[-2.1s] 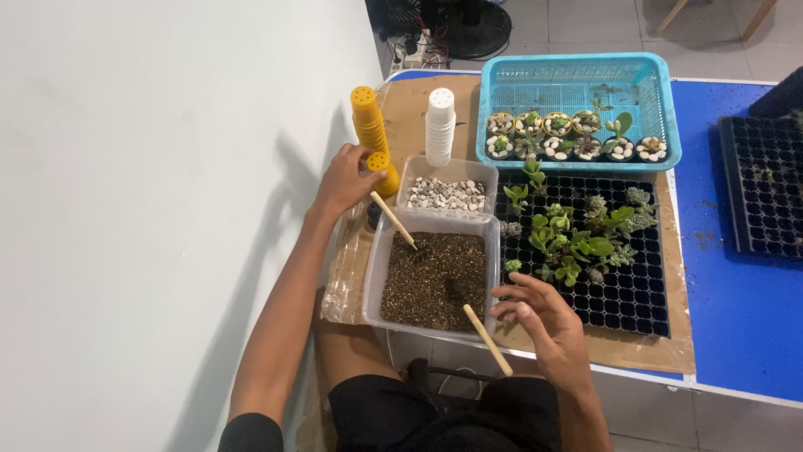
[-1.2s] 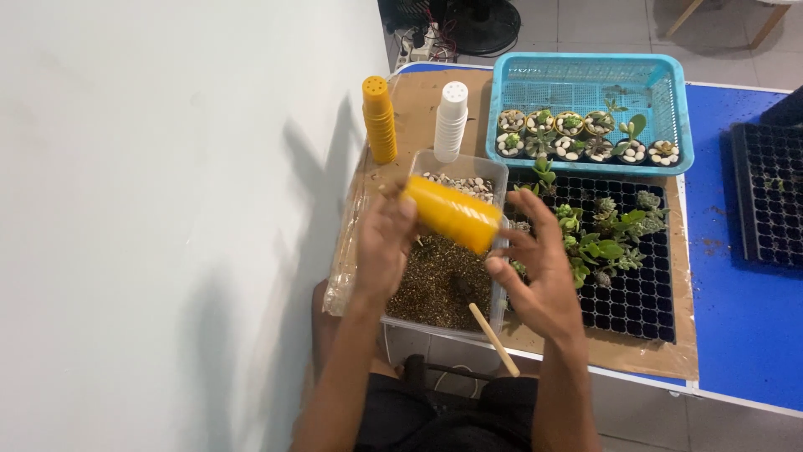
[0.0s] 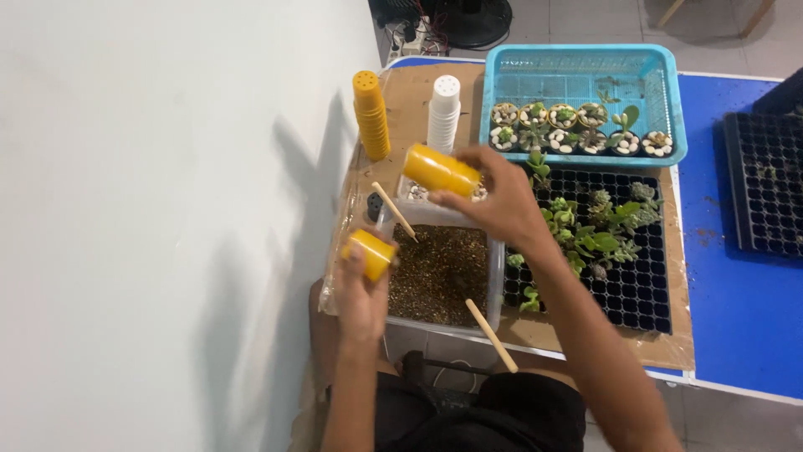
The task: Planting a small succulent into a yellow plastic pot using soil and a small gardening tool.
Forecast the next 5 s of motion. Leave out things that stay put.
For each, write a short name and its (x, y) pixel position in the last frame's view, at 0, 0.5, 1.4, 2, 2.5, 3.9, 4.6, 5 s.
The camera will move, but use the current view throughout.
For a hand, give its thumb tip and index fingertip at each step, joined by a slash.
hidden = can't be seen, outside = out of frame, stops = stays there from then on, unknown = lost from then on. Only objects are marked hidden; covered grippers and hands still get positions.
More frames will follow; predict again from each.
short stack of yellow pots: (442, 172) (385, 135) (396, 156) (392, 149) stops
single yellow plastic pot: (369, 255) (338, 284) (359, 266) (485, 346) (483, 329) (343, 229) (363, 239) (372, 243)
mini rake with wooden handle: (399, 217) (399, 217) (399, 217) (403, 212) (479, 237) (495, 286) (451, 249) (458, 244)
mini trowel with wooden handle: (484, 325) (484, 325) (484, 325) (486, 309) (488, 313) (376, 215) (394, 233) (402, 237)
left hand: (352, 239)/(370, 226) (359, 290)/(328, 270) (382, 275)/(355, 248) (479, 345)/(499, 327) (493, 321)/(499, 304) (363, 211)/(348, 203) (381, 216)/(362, 214) (395, 228)/(376, 212)
right hand: (434, 200)/(454, 158) (399, 164)/(394, 126) (399, 170)/(410, 144) (381, 189)/(380, 179) (516, 258)/(492, 227) (520, 321)/(514, 298) (455, 276)/(458, 275) (471, 271)/(466, 283)

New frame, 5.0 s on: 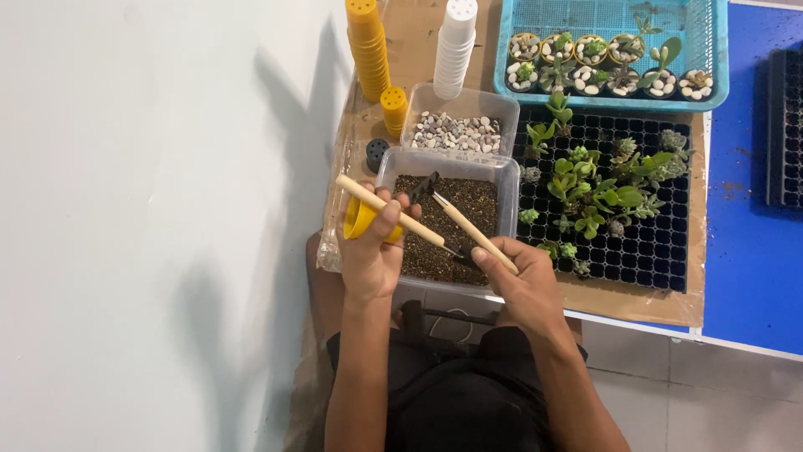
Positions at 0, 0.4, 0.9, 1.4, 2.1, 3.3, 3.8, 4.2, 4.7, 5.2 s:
single yellow plastic pot: (369, 220) (350, 212) (357, 206) (347, 198) (365, 204) (385, 215) (389, 220) (373, 209) (312, 222) (357, 265)
mini rake with wooden handle: (467, 226) (489, 257) (498, 266) (520, 267) (455, 303) (549, 288) (521, 306) (501, 249) (470, 189) (422, 208)
mini trowel with wooden handle: (404, 220) (386, 205) (392, 202) (387, 201) (402, 207) (448, 200) (428, 217) (411, 200) (302, 193) (373, 256)
left hand: (395, 204)/(372, 184) (358, 192)/(348, 184) (367, 185)/(358, 177) (357, 179)/(346, 171) (387, 175)/(370, 168) (369, 179)/(390, 172) (382, 176)/(405, 184) (382, 178)/(391, 173) (277, 182)/(293, 178) (306, 233)/(343, 246)
right hand: (477, 251)/(471, 263) (507, 278)/(504, 271) (515, 289)/(517, 271) (527, 296)/(529, 276) (468, 253)/(466, 244) (512, 253)/(479, 256) (501, 266)/(465, 264) (472, 239)/(456, 281) (497, 218)/(483, 194) (439, 228)/(420, 205)

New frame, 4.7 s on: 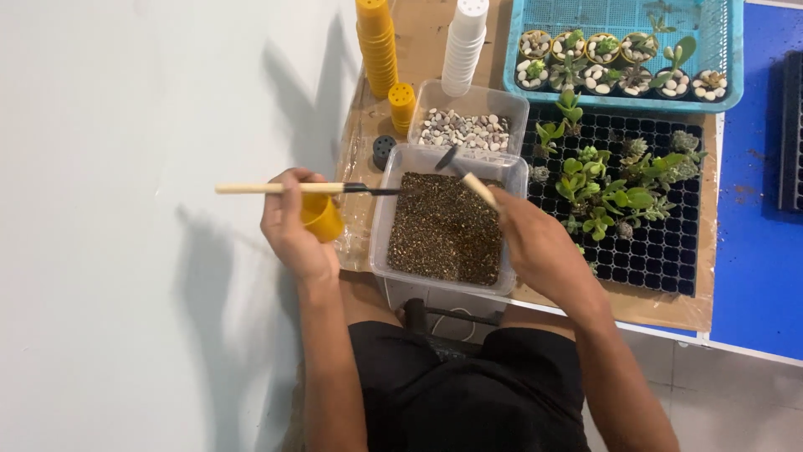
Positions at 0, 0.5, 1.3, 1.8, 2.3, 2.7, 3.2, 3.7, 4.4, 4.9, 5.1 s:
single yellow plastic pot: (320, 217) (363, 262) (368, 259) (372, 257) (368, 254) stops
mini rake with wooden handle: (478, 188) (428, 206) (497, 246) (435, 216) (488, 258) (431, 200) (442, 261) (493, 242) (473, 193) (485, 255) (471, 213)
mini trowel with wooden handle: (309, 188) (375, 253) (377, 245) (378, 241) (374, 239) (376, 241) (376, 238) stops
left hand: (285, 176)/(301, 173) (313, 229)/(350, 243) (333, 238)/(356, 243) (337, 234)/(358, 241) (334, 231)/(354, 238) (333, 232)/(353, 241) (335, 232)/(356, 238) stops
right hand: (506, 218)/(492, 194) (446, 226)/(427, 203) (533, 239)/(510, 245) (454, 238)/(437, 220) (522, 262)/(495, 258) (450, 216)/(438, 205) (477, 267)/(456, 269) (530, 246)/(508, 243) (500, 201)/(481, 194) (515, 281)/(495, 265) (502, 237)/(484, 219)

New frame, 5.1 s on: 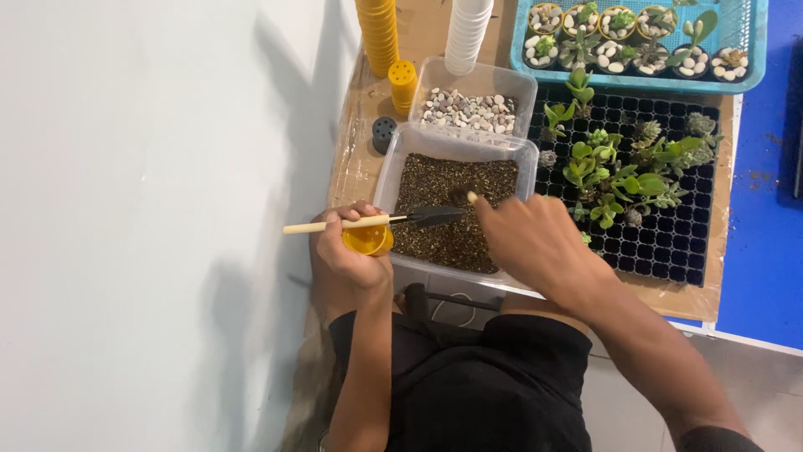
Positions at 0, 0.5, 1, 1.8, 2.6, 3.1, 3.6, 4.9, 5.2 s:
single yellow plastic pot: (368, 237) (367, 237) (363, 236) (364, 236) (363, 235) (363, 236) (364, 234) (381, 230) (431, 238)
mini rake with wooden handle: (474, 200) (463, 233) (449, 168) (480, 246) (453, 231) (464, 206) (477, 212) (519, 193) (521, 210)
mini trowel with wooden handle: (374, 221) (373, 222) (364, 220) (365, 221) (364, 222) (367, 221) (365, 221) (377, 217) (426, 221)
left hand: (332, 215)/(353, 219) (330, 217)/(352, 222) (325, 219)/(348, 218) (317, 224)/(344, 218) (318, 224)/(344, 219) (319, 227)/(344, 216) (321, 225)/(346, 218) (338, 209)/(370, 212) (415, 204)/(439, 211)
right hand: (506, 224)/(487, 206) (481, 257)/(471, 242) (463, 191)/(455, 177) (514, 252)/(499, 248) (479, 243)/(463, 239) (499, 216)/(484, 212) (499, 225)/(486, 227) (534, 205)/(546, 193) (489, 212)/(494, 167)

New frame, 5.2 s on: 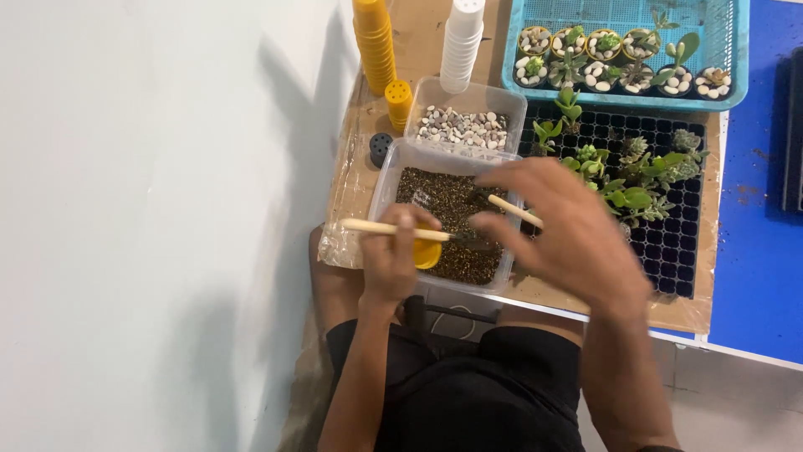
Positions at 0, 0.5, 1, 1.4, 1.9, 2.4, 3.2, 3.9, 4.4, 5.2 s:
single yellow plastic pot: (423, 250) (423, 246) (400, 239) (400, 235) (393, 236) (382, 228) (392, 237) (403, 219) (411, 210) (426, 220)
mini rake with wooden handle: (511, 208) (511, 208) (511, 208) (511, 208) (511, 208) (462, 170) (407, 171) stops
mini trowel with wooden handle: (418, 234) (522, 209) (567, 268) (542, 263) (528, 281) (480, 186) (463, 148) (544, 177) (506, 158) (521, 171)
left hand: (407, 217)/(430, 223) (437, 227)/(445, 205) (376, 214)/(421, 209) (390, 215)/(418, 194) (376, 203)/(409, 194) (357, 205)/(371, 182) (362, 213)/(404, 196) (435, 236)/(414, 182) (438, 228)/(410, 175) (431, 240)/(435, 198)
right hand: (477, 225)/(482, 182) (495, 209)/(501, 204) (593, 290)/(613, 280) (576, 289)/(570, 263) (527, 282)/(539, 240) (495, 162)/(497, 154) (487, 167)/(466, 145) (532, 187)/(517, 182) (491, 190)/(494, 197) (499, 209)/(493, 216)

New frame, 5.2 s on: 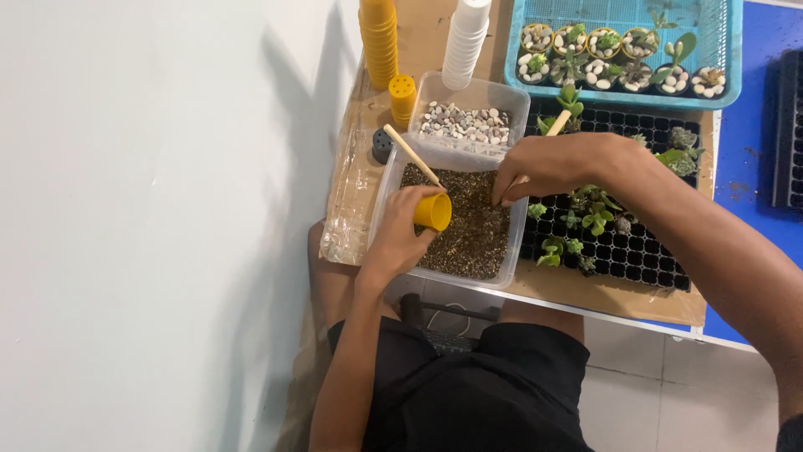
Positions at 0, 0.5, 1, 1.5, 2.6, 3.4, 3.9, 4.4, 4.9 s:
single yellow plastic pot: (433, 211) (442, 217) (437, 212) (439, 215) (436, 212) (441, 212) (453, 217) (447, 213) (446, 214)
mini trowel with wooden handle: (529, 163) (520, 156) (517, 165) (523, 172) (515, 152) (538, 172) (527, 158) (519, 176) (538, 170)
left hand: (437, 231)/(443, 189) (456, 241)/(455, 196) (452, 230)/(448, 191) (454, 237)/(448, 193) (450, 230)/(442, 190) (452, 233)/(441, 193) (467, 242)/(457, 202) (459, 234)/(448, 196) (454, 236)/(448, 197)
right hand: (507, 200)/(500, 208) (514, 173)/(519, 181) (511, 186)/(511, 192) (500, 216)/(499, 222) (507, 170)/(504, 175) (506, 205)/(501, 210) (513, 178)/(501, 181) (509, 194)/(503, 203) (514, 209)/(507, 215)

